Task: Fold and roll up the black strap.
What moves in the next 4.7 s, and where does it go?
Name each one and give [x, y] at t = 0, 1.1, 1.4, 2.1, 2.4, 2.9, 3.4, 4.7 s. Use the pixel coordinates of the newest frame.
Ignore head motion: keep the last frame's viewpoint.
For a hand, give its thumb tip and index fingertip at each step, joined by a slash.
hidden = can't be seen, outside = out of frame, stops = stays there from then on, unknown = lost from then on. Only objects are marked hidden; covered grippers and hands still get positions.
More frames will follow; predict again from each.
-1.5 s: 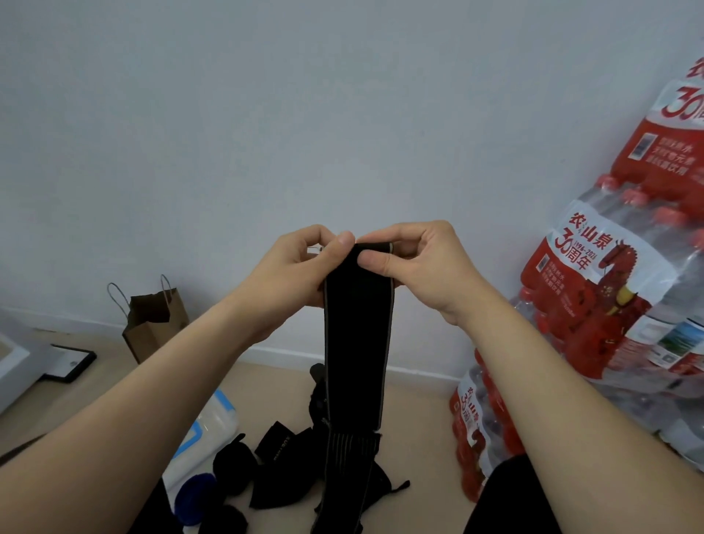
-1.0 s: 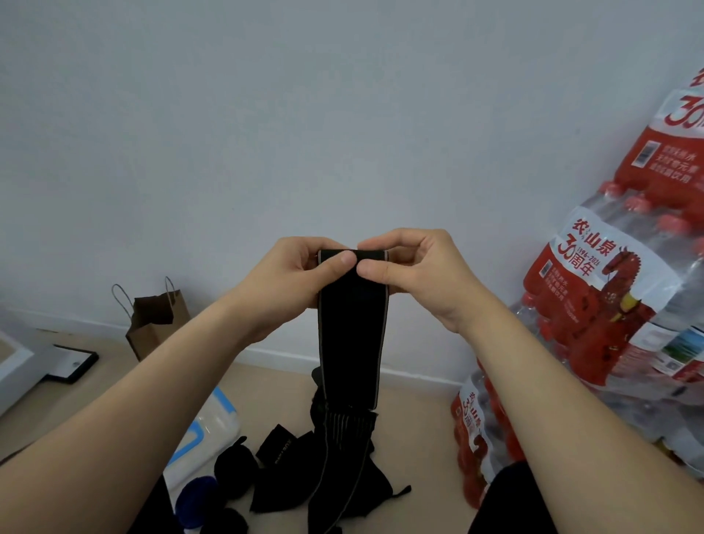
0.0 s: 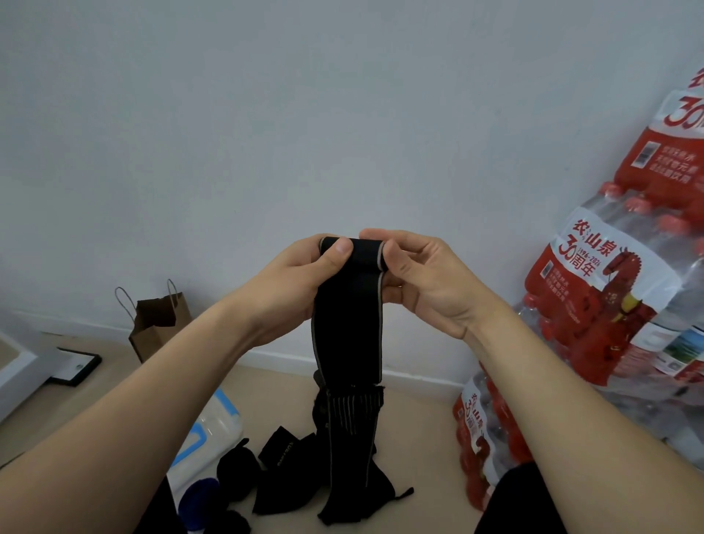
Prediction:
black wrist wrap with grey edges: [350, 336] [344, 326] [342, 326] [347, 315] [347, 308] [344, 306] [339, 310] [329, 314]
left hand: [347, 244]/[360, 264] [339, 258]/[346, 255] [343, 242]/[347, 257] [342, 238]/[356, 251] [345, 243]/[352, 243] [358, 268]/[353, 237] [332, 259]/[361, 250] [347, 251]/[347, 257]
right hand: [385, 243]/[358, 238] [364, 253]/[367, 241] [359, 259]/[357, 241] [363, 254]/[361, 234] [364, 247]/[359, 235] [364, 250]/[365, 228] [362, 261]/[358, 234] [347, 282]/[351, 249]

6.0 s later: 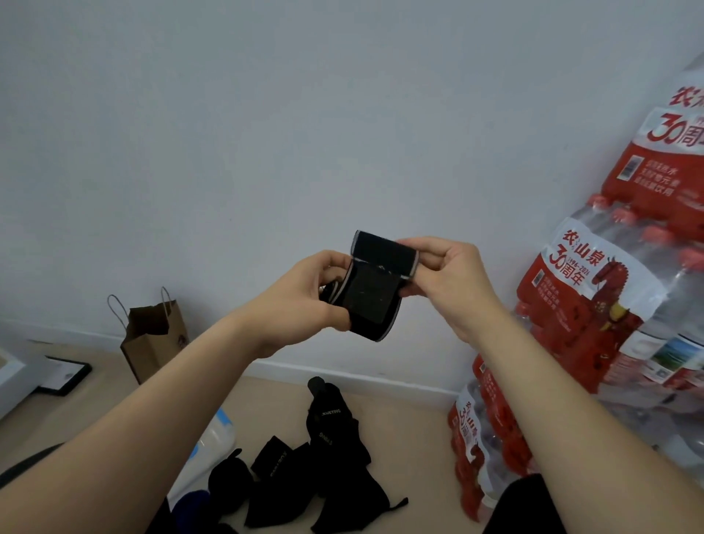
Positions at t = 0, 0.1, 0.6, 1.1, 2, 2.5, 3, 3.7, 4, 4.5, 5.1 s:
black wrist wrap with grey edges: [372, 291] [373, 287] [367, 287] [363, 271] [354, 272] [359, 297] [361, 286] [358, 354] [323, 465] outside [237, 528]
left hand: [342, 324]/[358, 273] [334, 323]/[362, 269] [335, 309]/[358, 268] [362, 307]/[356, 282] [363, 287]/[362, 276] [358, 313]/[354, 248] [371, 299]/[349, 280] [375, 371]/[366, 312] [324, 483]/[329, 436] outside/[263, 520] outside/[245, 508]
right hand: [398, 267]/[391, 253] [401, 251]/[406, 273] [384, 256]/[369, 247] [381, 247]/[379, 247] [366, 262]/[362, 264] [354, 278]/[337, 288] [363, 264]/[357, 262] [366, 314]/[349, 337] [342, 417]/[349, 426] [357, 532]/outside [306, 490]/[315, 464]

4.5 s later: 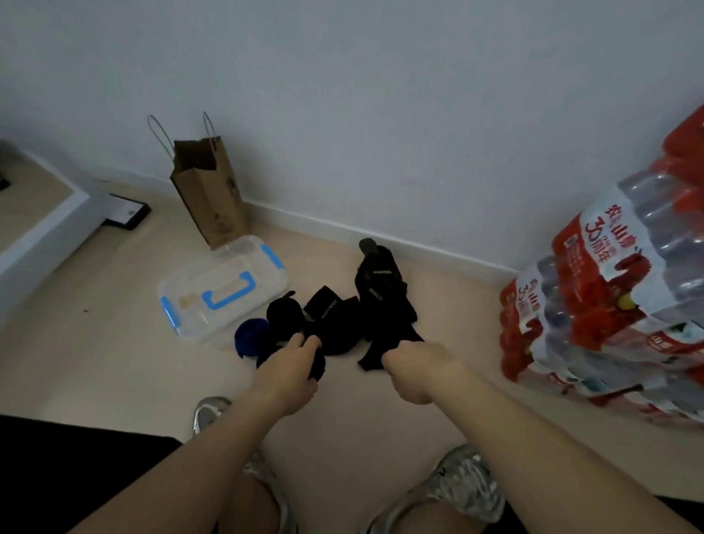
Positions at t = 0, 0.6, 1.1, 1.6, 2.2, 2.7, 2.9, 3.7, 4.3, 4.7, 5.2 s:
black wrist wrap with grey edges: [311, 361] [294, 353] hidden hidden hidden hidden [300, 354] stops
black strap with thumb hole: hidden hidden [367, 307] [424, 267] [367, 407] [351, 389] [345, 368] [331, 390] [350, 351] [355, 356] [360, 375]
black strap with thumb hole: hidden hidden hidden hidden hidden hidden hidden [393, 292] [456, 289] [495, 312] [481, 344]
bunch of black wraps with yellow lettering: [368, 314] [368, 314] [368, 314] [368, 314] [368, 314] [368, 314] [368, 314] [381, 321] [400, 299] [418, 301] [428, 316]
left hand: [312, 374]/[318, 347] [296, 365]/[300, 338] [335, 341]/[335, 325] [374, 278]/[377, 277] [354, 342]/[361, 339] [336, 321]/[342, 326] [354, 310]/[359, 314] [382, 335]/[365, 301] [366, 292]/[370, 300] [381, 286]/[378, 308] [399, 292]/[391, 317]
right hand: [408, 369]/[403, 375] [356, 332]/[365, 313] [374, 314]/[379, 325] [439, 240]/[448, 266] [381, 435]/[381, 435] [384, 406]/[389, 395] [410, 353]/[411, 350] [405, 282]/[405, 304] [471, 257]/[461, 278] [481, 291]/[493, 300] [476, 345]/[485, 339]

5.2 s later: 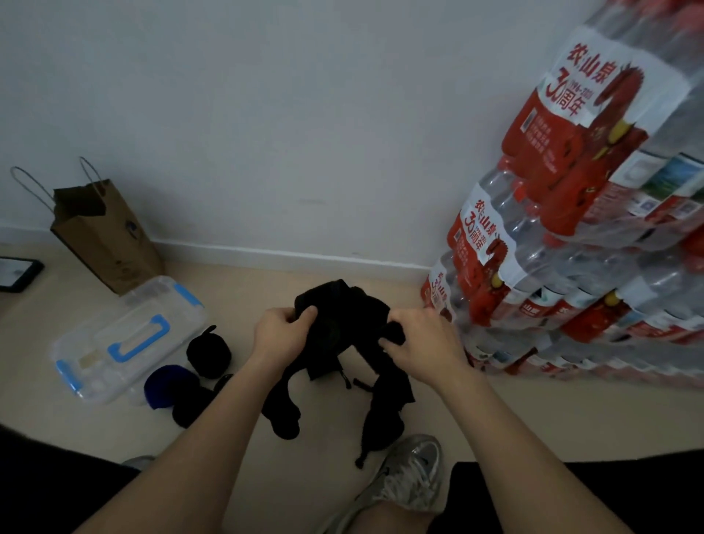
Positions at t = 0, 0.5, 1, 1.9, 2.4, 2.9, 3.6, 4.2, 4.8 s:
black strap with thumb hole: [282, 396] [301, 409] [321, 388] [324, 293] [301, 217] [320, 144] [310, 129] [310, 144] [267, 91]
black strap with thumb hole: [385, 341] [378, 353] [384, 317] [415, 243] [418, 203] [381, 125] [343, 159] [354, 178] [355, 171]
bunch of black wraps with yellow lettering: [347, 325] [352, 381] [362, 383] [326, 356] stops
left hand: [310, 308]/[307, 333] [351, 366]/[348, 336] [345, 326]/[349, 307] [333, 239]/[333, 261] [296, 121]/[292, 128] [282, 97]/[280, 78] [286, 88]/[305, 63] [293, 59]/[282, 38] [269, 99]/[312, 66]
right hand: [381, 343]/[388, 336] [389, 336]/[364, 329] [393, 310]/[385, 301] [436, 204]/[428, 201] [384, 85]/[376, 101] [349, 1]/[339, 33] [314, 78]/[324, 73] [297, 75]/[328, 86] [321, 92]/[305, 100]

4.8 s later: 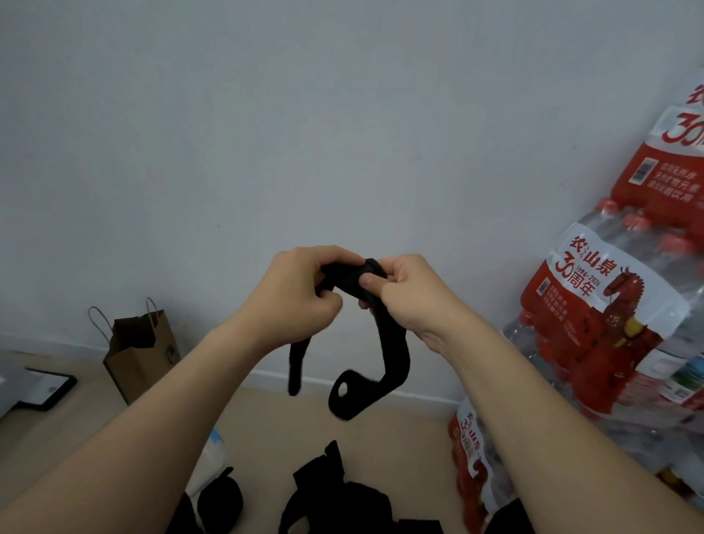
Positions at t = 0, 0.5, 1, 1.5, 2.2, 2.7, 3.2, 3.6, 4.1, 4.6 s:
black strap with thumb hole: [324, 286] [333, 298] [342, 308] [355, 294] [344, 305] [347, 308] [349, 311] [343, 315] [353, 316] [354, 307]
black strap with thumb hole: [394, 347] [410, 368] [337, 400] [357, 394] [331, 427] [332, 430] [343, 422] [324, 432] [362, 433] [346, 414]
left hand: [326, 293]/[362, 268] [329, 279]/[322, 297] [340, 317]/[324, 304] [347, 248]/[364, 256] [338, 230]/[342, 221] [344, 244]/[349, 230] [339, 248]/[355, 238] [346, 254]/[349, 239] [342, 253]/[351, 245] [349, 251]/[359, 247]
right hand: [366, 280]/[353, 286] [357, 275]/[369, 307] [369, 268]/[371, 264] [363, 244]/[368, 212] [368, 234]/[366, 222] [365, 246]/[365, 232] [366, 248]/[363, 239] [362, 253]/[369, 247] [361, 260]/[363, 239] [365, 255]/[366, 240]

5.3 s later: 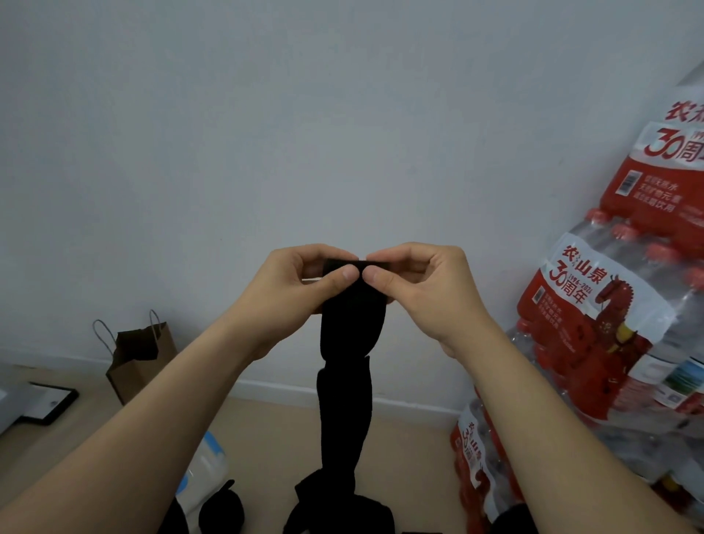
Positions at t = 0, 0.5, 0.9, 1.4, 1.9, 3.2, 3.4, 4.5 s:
black strap with thumb hole: [353, 308] [354, 300] [357, 288] [361, 265] [344, 262] [353, 267] [355, 272] [346, 285]
black strap with thumb hole: [345, 413] [351, 402] [361, 382] [353, 370] [362, 364] [361, 350] [349, 339] [353, 293]
left hand: [348, 270]/[358, 264] [344, 270]/[358, 272] [347, 269]/[363, 273] [342, 273]/[363, 267] [343, 255]/[348, 254] [346, 262]/[365, 256] [340, 251]/[363, 279] [343, 287]/[363, 278]
right hand: [366, 272]/[368, 260] [365, 276]/[368, 260] [364, 276]/[366, 261] [365, 285]/[366, 258] [350, 301]/[360, 250] [368, 259]/[362, 252] [361, 270]/[357, 256] [354, 286]/[361, 278]

